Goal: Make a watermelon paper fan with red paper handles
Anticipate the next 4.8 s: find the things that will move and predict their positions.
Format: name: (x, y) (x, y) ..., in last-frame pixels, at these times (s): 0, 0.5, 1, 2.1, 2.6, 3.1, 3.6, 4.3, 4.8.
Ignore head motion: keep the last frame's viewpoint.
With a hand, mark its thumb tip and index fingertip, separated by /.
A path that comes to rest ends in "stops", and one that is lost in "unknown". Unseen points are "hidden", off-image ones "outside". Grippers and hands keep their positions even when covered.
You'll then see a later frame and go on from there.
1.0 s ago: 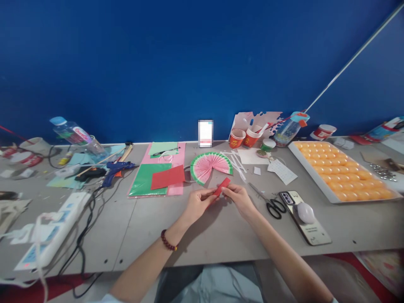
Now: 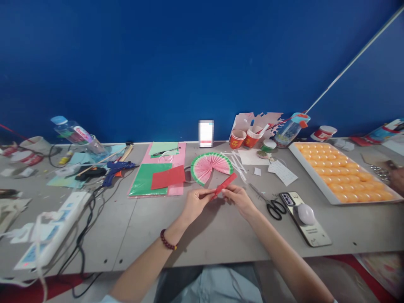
folded red paper strip: (223, 185) (227, 184) (227, 184) (229, 183) (227, 184) (218, 179) (225, 181) (230, 190) (219, 184)
left hand: (215, 194)/(217, 191) (215, 194)/(216, 190) (214, 193)/(217, 191) (217, 196)/(216, 191) (217, 195)/(216, 190) (204, 188)/(204, 184) (220, 196)/(218, 202) (222, 202)/(220, 209) (209, 185)/(209, 187)
right hand: (222, 189)/(221, 192) (224, 186)/(224, 193) (219, 190)/(221, 198) (219, 190)/(221, 198) (236, 178)/(236, 183) (242, 175)/(236, 176) (221, 190)/(222, 193) (245, 174)/(240, 176) (231, 185)/(232, 185)

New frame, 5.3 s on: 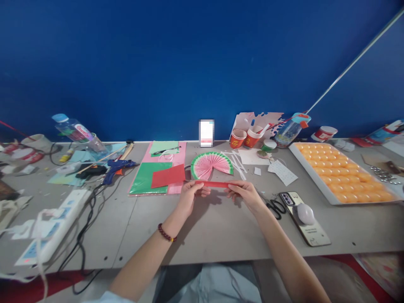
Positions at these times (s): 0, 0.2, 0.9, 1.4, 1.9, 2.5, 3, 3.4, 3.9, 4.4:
folded red paper strip: (216, 184) (215, 185) (210, 204) (209, 210) (203, 210) (212, 200) (208, 208) (203, 214) (215, 197) (217, 194)
left hand: (205, 184)/(205, 186) (200, 185)/(205, 184) (218, 194)/(221, 197) (217, 192)/(216, 196) (215, 194)/(214, 196) (216, 193)/(219, 196) (219, 195)/(222, 191) (219, 193)/(220, 195) (217, 194)/(219, 195) (215, 194)/(219, 195)
right hand: (229, 186)/(226, 185) (232, 186)/(227, 184) (224, 189)/(223, 188) (222, 190)/(221, 189) (220, 196)/(218, 195) (220, 192)/(219, 192) (224, 187)/(224, 188) (221, 191)/(221, 183) (220, 192)/(219, 191) (221, 192)/(221, 193)

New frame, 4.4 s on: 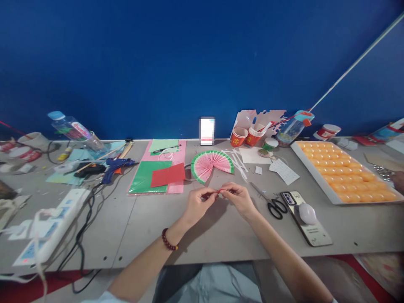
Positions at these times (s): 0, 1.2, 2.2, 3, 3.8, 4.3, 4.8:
folded red paper strip: (218, 194) (217, 194) (218, 193) (220, 192) (219, 191) (221, 188) (223, 187)

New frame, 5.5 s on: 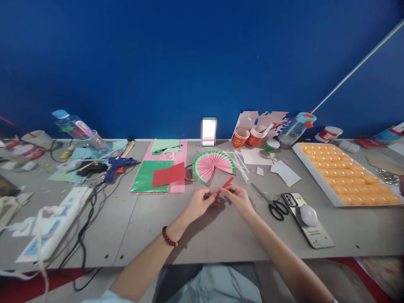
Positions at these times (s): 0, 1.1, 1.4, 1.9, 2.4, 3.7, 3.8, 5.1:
folded red paper strip: (223, 187) (226, 186) (228, 186) (231, 185) (232, 185) (213, 185) (211, 185) (209, 182)
left hand: (219, 195)/(219, 199) (220, 194)/(220, 200) (221, 193)/(222, 199) (221, 191)/(221, 196) (220, 191)/(222, 197) (212, 185)/(211, 178) (217, 189)/(216, 188) (217, 191)/(217, 187)

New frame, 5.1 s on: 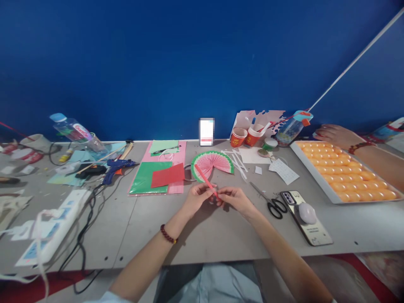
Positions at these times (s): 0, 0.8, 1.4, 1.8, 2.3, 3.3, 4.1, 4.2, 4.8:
folded red paper strip: (207, 182) (218, 178) (210, 175) (212, 175) (198, 185) (207, 181) (207, 178) stops
left hand: (215, 190)/(216, 187) (219, 194)/(216, 190) (218, 192)/(216, 191) (218, 193)/(215, 191) (216, 191)/(214, 192) (207, 187)/(204, 183) (204, 186)/(203, 187) stops
right hand: (218, 195)/(216, 196) (218, 194)/(217, 194) (218, 194)/(221, 189) (217, 197)/(220, 190) (217, 193)/(220, 193) (217, 169)/(214, 172) (215, 166)/(212, 168) stops

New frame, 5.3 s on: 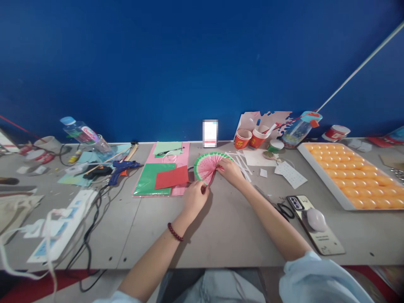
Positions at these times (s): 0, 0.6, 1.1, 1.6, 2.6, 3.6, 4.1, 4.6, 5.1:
folded red paper strip: (210, 179) (210, 180) (215, 185) (218, 188) (217, 192) (218, 202) stops
white tape roll: (191, 174) (191, 174) (191, 174) (191, 174) (191, 174) (197, 189) (207, 190) (211, 184) (205, 182)
left hand: (206, 187)/(206, 190) (204, 188)/(205, 190) (216, 195)/(215, 193) (216, 201)/(221, 199) (219, 212)/(222, 198) (198, 192)/(199, 193) (204, 197)/(202, 199) (213, 194)/(216, 189) (208, 189)/(209, 187)
right hand: (219, 167)/(217, 169) (218, 167)/(216, 168) (221, 171)/(217, 172) (223, 178)/(219, 180) (221, 187)/(221, 179) (218, 194)/(214, 181) (224, 187)/(216, 183) (221, 189)/(218, 182) (222, 189)/(222, 190)

